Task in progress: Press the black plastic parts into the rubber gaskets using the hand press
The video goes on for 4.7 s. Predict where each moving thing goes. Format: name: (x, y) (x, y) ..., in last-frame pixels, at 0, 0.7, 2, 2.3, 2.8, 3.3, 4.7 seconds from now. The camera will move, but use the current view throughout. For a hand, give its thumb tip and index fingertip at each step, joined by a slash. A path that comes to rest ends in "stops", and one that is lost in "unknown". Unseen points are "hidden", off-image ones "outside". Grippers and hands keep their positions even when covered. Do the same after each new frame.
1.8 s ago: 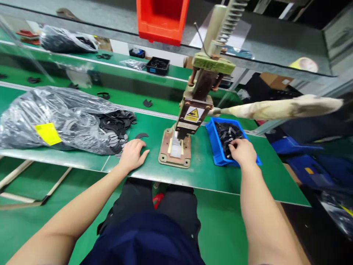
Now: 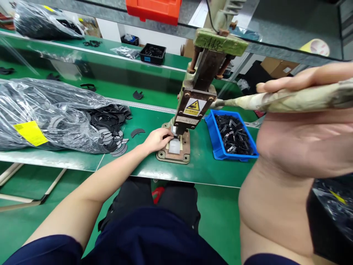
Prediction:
tape-wrapped press lever: (292, 99) (224, 141) (221, 138) (221, 138) (220, 138) (222, 136) (223, 137)
crescent rubber gasket: (137, 132) (137, 132) (153, 132) (168, 136) (172, 136) (174, 138) (174, 138)
left hand: (172, 136)/(172, 137) (173, 138)/(174, 139) (159, 132)/(152, 134) (173, 136)/(166, 134) (175, 139)/(173, 134) (158, 125)/(156, 125) (142, 154)/(140, 153)

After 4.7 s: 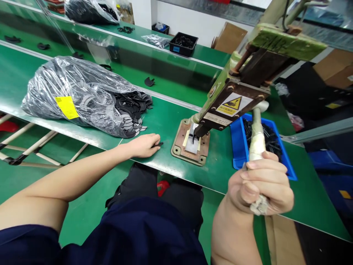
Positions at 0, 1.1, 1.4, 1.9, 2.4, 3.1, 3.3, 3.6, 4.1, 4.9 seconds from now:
tape-wrapped press lever: (257, 147) (259, 149) (259, 147) (258, 144) (349, 108) outside stops
small black plastic clip: (194, 137) (194, 137) (194, 137) (194, 137) (193, 136) (192, 163) (194, 164) (197, 167) (199, 169) (188, 92)
crescent rubber gasket: (194, 138) (194, 138) (194, 138) (194, 138) (194, 136) (191, 163) (192, 161) (191, 161) (191, 167) (188, 92)
crescent rubber gasket: (158, 144) (188, 132) (189, 132) (188, 132) (186, 134) (178, 162) (181, 161) (187, 164) (188, 166) (188, 92)
left hand: (158, 147)/(156, 145) (192, 133)/(186, 133) (191, 133)/(186, 133) (192, 135)/(186, 134) (194, 133)/(185, 134) (193, 157)/(180, 157) (195, 156)/(181, 156) (190, 152)/(183, 150) (193, 157)/(185, 157) (178, 105)/(178, 108)
right hand: (246, 180)/(245, 185) (250, 183)/(246, 187) (253, 185)/(248, 189) (256, 185)/(247, 189) outside (186, 160)/(187, 158) (188, 162)/(188, 159) (190, 164)/(190, 161) (191, 167)/(191, 161) (270, 177)/(263, 171)

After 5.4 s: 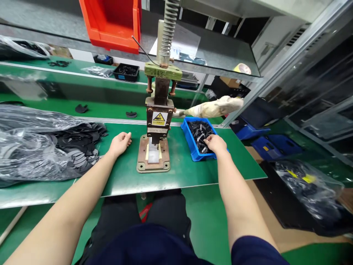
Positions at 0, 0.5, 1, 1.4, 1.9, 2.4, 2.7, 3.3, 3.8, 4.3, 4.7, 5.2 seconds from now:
tape-wrapped press lever: (212, 109) (212, 109) (212, 109) (212, 109) (212, 109) (212, 109) (212, 109) (212, 109) (197, 127) (181, 141) (180, 139) (179, 138)
small black plastic clip: (205, 141) (206, 137) (184, 149) (169, 154) (158, 155) (150, 157) (150, 158) (148, 145) (152, 146) stops
left hand: (132, 133)/(131, 139) (147, 149)/(145, 144) (142, 142)/(140, 137) (130, 141)/(130, 129) (140, 149)/(138, 152) (148, 162)/(149, 155) (149, 161)/(149, 159) (146, 144)/(145, 141) (151, 147)/(152, 148) (144, 147)/(146, 147) (89, 156)/(88, 150) (91, 165)/(89, 161)
right hand: (203, 139)/(207, 140) (201, 136)/(204, 136) (181, 151)/(183, 151) (165, 155)/(165, 154) (159, 158)/(156, 153) (155, 160)/(152, 156) (154, 160)/(150, 157) (197, 130)/(198, 123) (209, 134)/(197, 131) (178, 167)/(182, 171) (178, 168)/(185, 170) (177, 169)/(186, 169)

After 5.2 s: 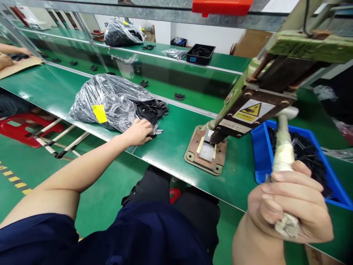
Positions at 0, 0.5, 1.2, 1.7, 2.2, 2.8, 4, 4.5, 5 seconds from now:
tape-wrapped press lever: (284, 155) (287, 157) (295, 159) (297, 158) (287, 155) (284, 152) (285, 156) stops
crescent rubber gasket: (154, 133) (179, 134) (206, 141) (206, 142) (209, 145) stops
crescent rubber gasket: hidden hidden hidden hidden hidden (156, 130) (201, 136) (203, 139) (202, 140)
left hand: (151, 138)/(151, 135) (180, 136)/(177, 134) (212, 140)/(203, 140) (212, 146)/(209, 142) (182, 142)/(182, 141) (155, 136)/(154, 131) (207, 137)/(199, 137) (206, 142)/(201, 140) (208, 143)/(200, 141)
right hand: (266, 201)/(269, 202) (269, 199)/(268, 203) (274, 202)/(267, 203) (274, 203)/(266, 203) (268, 200)/(269, 203) (269, 201)/(271, 202) (272, 199)/(268, 203) (272, 199)/(267, 201) (270, 202)/(266, 204)

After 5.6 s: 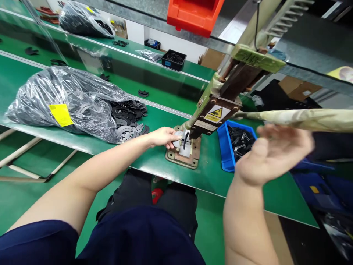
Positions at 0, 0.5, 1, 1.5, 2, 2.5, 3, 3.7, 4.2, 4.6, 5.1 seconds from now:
tape-wrapped press lever: (298, 118) (306, 119) stops
small black plastic clip: (185, 141) (190, 162) (193, 162) (196, 167) (172, 127) (170, 103) stops
crescent rubber gasket: (185, 140) (190, 162) (186, 158) (188, 164) (172, 127) (170, 102) stops
crescent rubber gasket: (178, 139) (179, 159) (181, 157) (186, 163) (172, 127) (170, 102) stops
crescent rubber gasket: hidden hidden hidden hidden hidden hidden hidden (157, 135) (164, 133) (164, 130) (164, 141)
left hand: (185, 138)/(177, 140) (191, 159)/(180, 158) (187, 152)/(178, 152) (189, 155)/(177, 159) (175, 125)/(169, 128) (166, 103)/(164, 103) (133, 152)/(130, 143) (143, 141)/(143, 135) (166, 136)/(164, 133) (161, 131)/(164, 129) (168, 139)/(164, 139)
right hand: (251, 142)/(274, 130) (183, 161)/(186, 159) (187, 164)/(189, 159) (189, 167)/(190, 162) (204, 170)/(206, 163) (205, 174)/(205, 170) (201, 172)/(202, 169) (200, 172)/(200, 170) (200, 173)/(200, 169) (200, 174)/(200, 170) (221, 173)/(219, 170)

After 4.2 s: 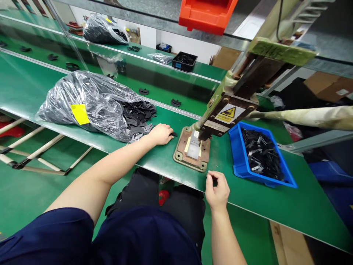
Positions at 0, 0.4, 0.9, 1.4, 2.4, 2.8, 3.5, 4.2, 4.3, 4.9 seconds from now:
tape-wrapped press lever: (309, 116) (309, 116) (309, 116) (309, 116) (309, 116) (309, 116) (343, 138) (253, 153) stops
crescent rubber gasket: (172, 134) (172, 131) (172, 142) (171, 144) (172, 145) (172, 145) (172, 145) (172, 145) (171, 144) (182, 139)
small black plastic clip: hidden hidden hidden (263, 164) (208, 171) (210, 167) (202, 143) stops
left hand: (174, 137)/(172, 134) (169, 132)/(172, 131) (177, 140)/(173, 140) (172, 145)/(171, 139) (190, 174)/(195, 168) (190, 166)/(194, 165) (189, 144)/(194, 145) (171, 139)/(172, 134) (169, 148)/(169, 139) (181, 137)/(175, 141)
right hand: (209, 177)/(209, 174) (210, 178)/(209, 174) (233, 179)/(231, 176) (257, 162)/(256, 160) (197, 176)/(202, 166) (198, 174)/(200, 164) unknown

